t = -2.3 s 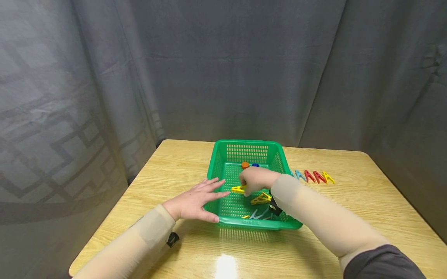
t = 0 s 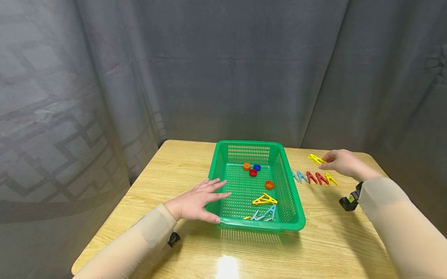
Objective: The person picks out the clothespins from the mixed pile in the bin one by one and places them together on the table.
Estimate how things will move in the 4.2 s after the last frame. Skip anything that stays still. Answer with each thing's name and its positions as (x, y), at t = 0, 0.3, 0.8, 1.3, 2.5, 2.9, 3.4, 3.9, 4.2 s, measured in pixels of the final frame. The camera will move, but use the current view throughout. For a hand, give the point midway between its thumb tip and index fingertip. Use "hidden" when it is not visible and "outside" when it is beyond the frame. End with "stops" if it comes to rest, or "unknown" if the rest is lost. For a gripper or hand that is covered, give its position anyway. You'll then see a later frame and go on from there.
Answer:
yellow clothespin: (317, 160) (327, 161) (339, 169) (339, 176) hidden (338, 178) (338, 178) hidden hidden
right hand: (325, 167) (335, 168) (347, 175) (347, 184) unknown

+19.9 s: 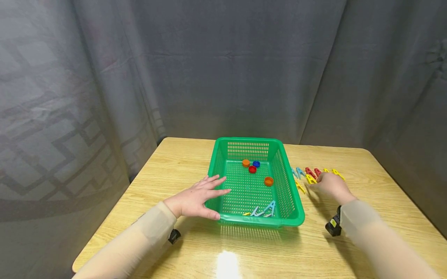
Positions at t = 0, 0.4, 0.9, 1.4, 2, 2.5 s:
right hand: (320, 189) (317, 194) (315, 196) (317, 194) (312, 171) (281, 162)

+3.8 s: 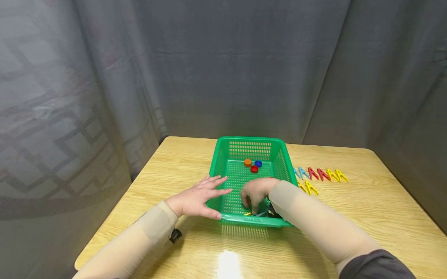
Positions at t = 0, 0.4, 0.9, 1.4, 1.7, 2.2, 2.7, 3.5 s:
pale blue clothespin: (259, 214) (257, 214) (251, 198) (249, 194) (249, 194) (244, 190) (239, 183) (249, 174)
right hand: (253, 214) (260, 218) (261, 194) (258, 200) (258, 201) (253, 192) (245, 186) (257, 179)

